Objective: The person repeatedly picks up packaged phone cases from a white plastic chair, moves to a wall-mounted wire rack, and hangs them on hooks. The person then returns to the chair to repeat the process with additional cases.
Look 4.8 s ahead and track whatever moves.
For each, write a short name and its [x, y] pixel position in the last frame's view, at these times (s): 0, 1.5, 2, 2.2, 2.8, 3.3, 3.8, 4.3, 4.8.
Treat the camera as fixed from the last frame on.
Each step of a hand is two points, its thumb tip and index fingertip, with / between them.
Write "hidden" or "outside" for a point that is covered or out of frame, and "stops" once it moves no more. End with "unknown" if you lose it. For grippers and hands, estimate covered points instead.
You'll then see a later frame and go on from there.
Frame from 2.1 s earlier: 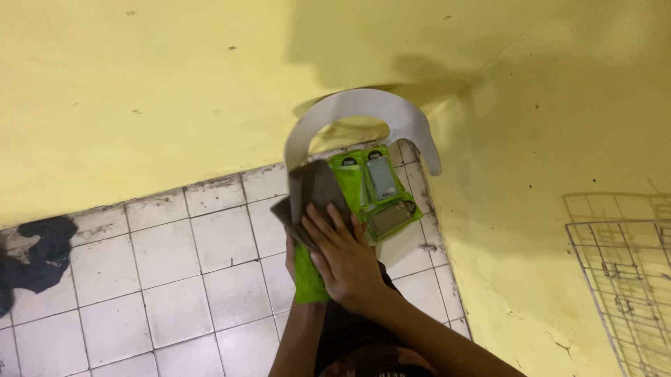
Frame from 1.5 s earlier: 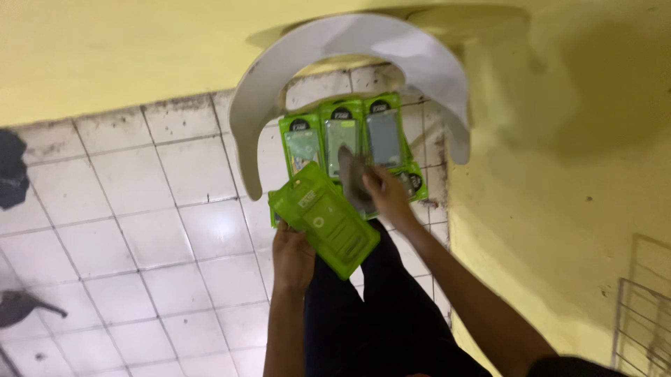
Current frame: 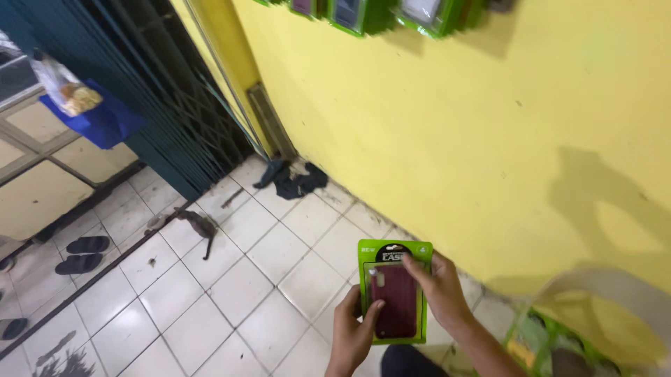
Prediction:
maroon phone case in green package: [395, 293] outside hidden hidden outside hidden hidden hidden hidden
left hand: [384, 299]/[379, 287] outside unknown
right hand: [406, 261]/[400, 263] outside unknown

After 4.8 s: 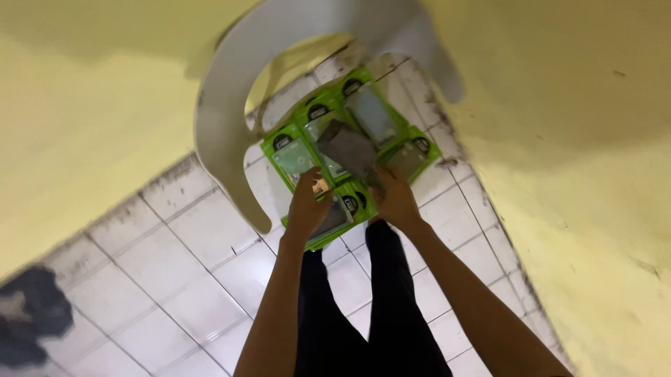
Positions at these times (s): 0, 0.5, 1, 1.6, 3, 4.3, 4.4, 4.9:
dark smoky phone case in green package: [330, 220] [311, 199] [330, 230] outside outside outside [193, 325] [307, 260]
gray-brown wiping cloth: [348, 149] [340, 120] [378, 142] [301, 376] outside outside outside [327, 166]
left hand: [334, 193]/[319, 165] [339, 207]/[321, 169] [340, 225]/[305, 197] outside/[312, 363] outside outside outside/[162, 345] [260, 266]/[276, 251]
right hand: [372, 187]/[376, 166] [350, 142]/[349, 119] [385, 146]/[390, 131] outside outside outside outside [325, 177]/[326, 162]

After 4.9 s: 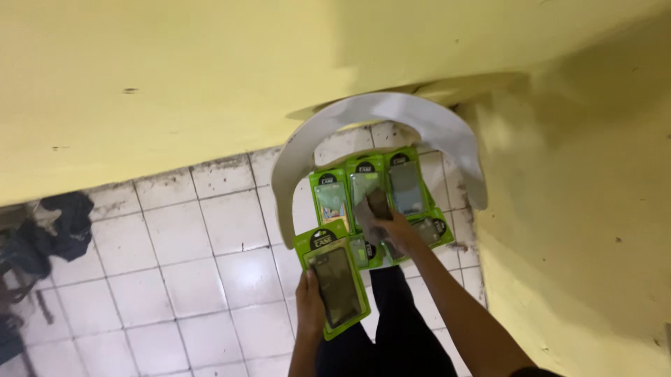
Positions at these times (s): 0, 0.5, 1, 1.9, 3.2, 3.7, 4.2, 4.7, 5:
dark smoky phone case in green package: [333, 281] [338, 289] outside outside hidden hidden hidden hidden hidden
gray-brown wiping cloth: [373, 213] [388, 202] stops
left hand: [309, 271]/[320, 264] [309, 281]/[323, 271] outside/[181, 365] outside unknown
right hand: [372, 221]/[373, 209] [386, 235]/[374, 236] [246, 351]/[240, 345] outside unknown

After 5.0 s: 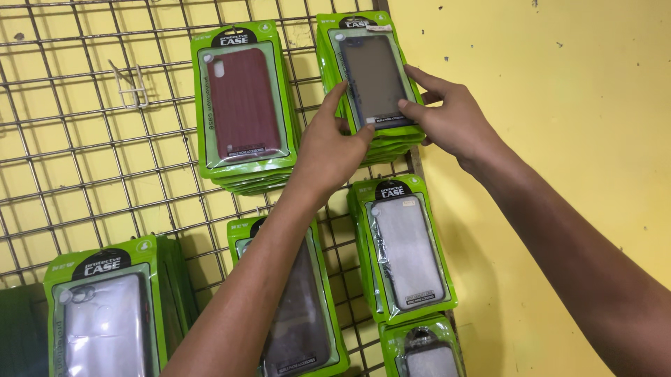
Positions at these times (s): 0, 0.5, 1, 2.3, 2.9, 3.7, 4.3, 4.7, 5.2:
dark smoky phone case in green package: [370, 76] [369, 76] [357, 65] hidden hidden hidden hidden hidden hidden
left hand: [371, 129]/[339, 81] [368, 143]/[342, 82] [352, 145]/[306, 63] outside outside outside outside outside outside
right hand: [402, 105]/[408, 66] [408, 113]/[414, 74] [453, 128]/[452, 87] outside outside outside outside outside outside

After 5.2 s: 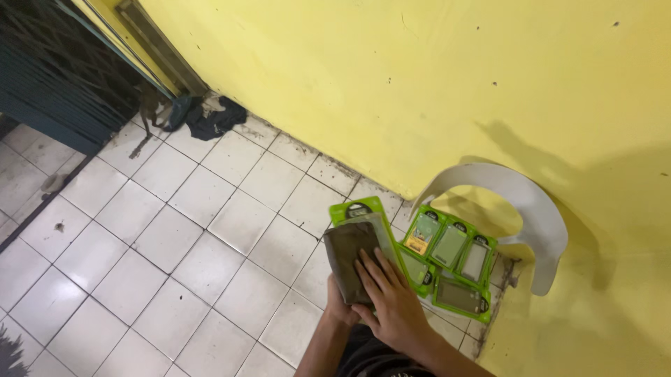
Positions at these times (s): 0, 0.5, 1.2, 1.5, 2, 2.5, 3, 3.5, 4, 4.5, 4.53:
light blue phone case in green package: [367, 246] [343, 229] [339, 204] [391, 226] [425, 257] [427, 201] [417, 259] [419, 293] [377, 292] [205, 243] [192, 244]
gray-brown wiping cloth: [353, 260] [352, 276] [357, 253] [447, 239] [479, 190] [462, 232] [468, 275] [452, 258] [461, 246] hidden hidden
left hand: [347, 261]/[367, 250] [310, 235]/[349, 229] [314, 206]/[353, 203] [375, 211]/[361, 195] [400, 247]/[432, 236] [432, 222]/[426, 193] [412, 254]/[407, 252] [412, 289]/[406, 286] [367, 287]/[363, 278] [185, 252]/[181, 248] [170, 251]/[167, 246]
right hand: [353, 305]/[358, 260] [358, 309]/[354, 258] [355, 299]/[352, 258] [439, 264]/[436, 242] [452, 210]/[470, 181] [443, 245]/[446, 228] [475, 269]/[471, 285] [461, 273]/[473, 277] [401, 248]/[394, 255] [202, 235]/[203, 234] [191, 235]/[190, 231]

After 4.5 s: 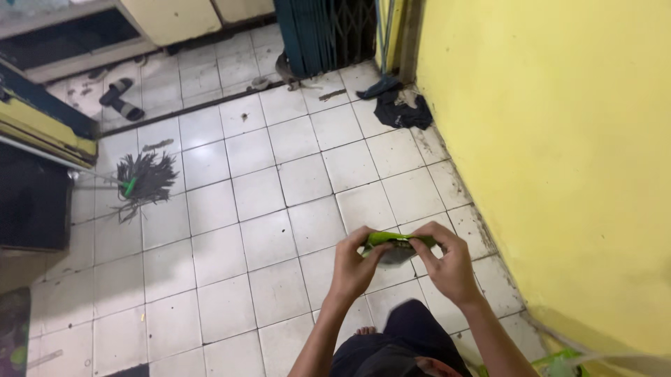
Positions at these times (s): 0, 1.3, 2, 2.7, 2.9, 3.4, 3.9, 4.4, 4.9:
light blue phone case in green package: [396, 246] outside hidden hidden hidden hidden hidden hidden hidden
left hand: [387, 245]/[387, 239] outside unknown
right hand: [412, 245]/[413, 240] outside unknown

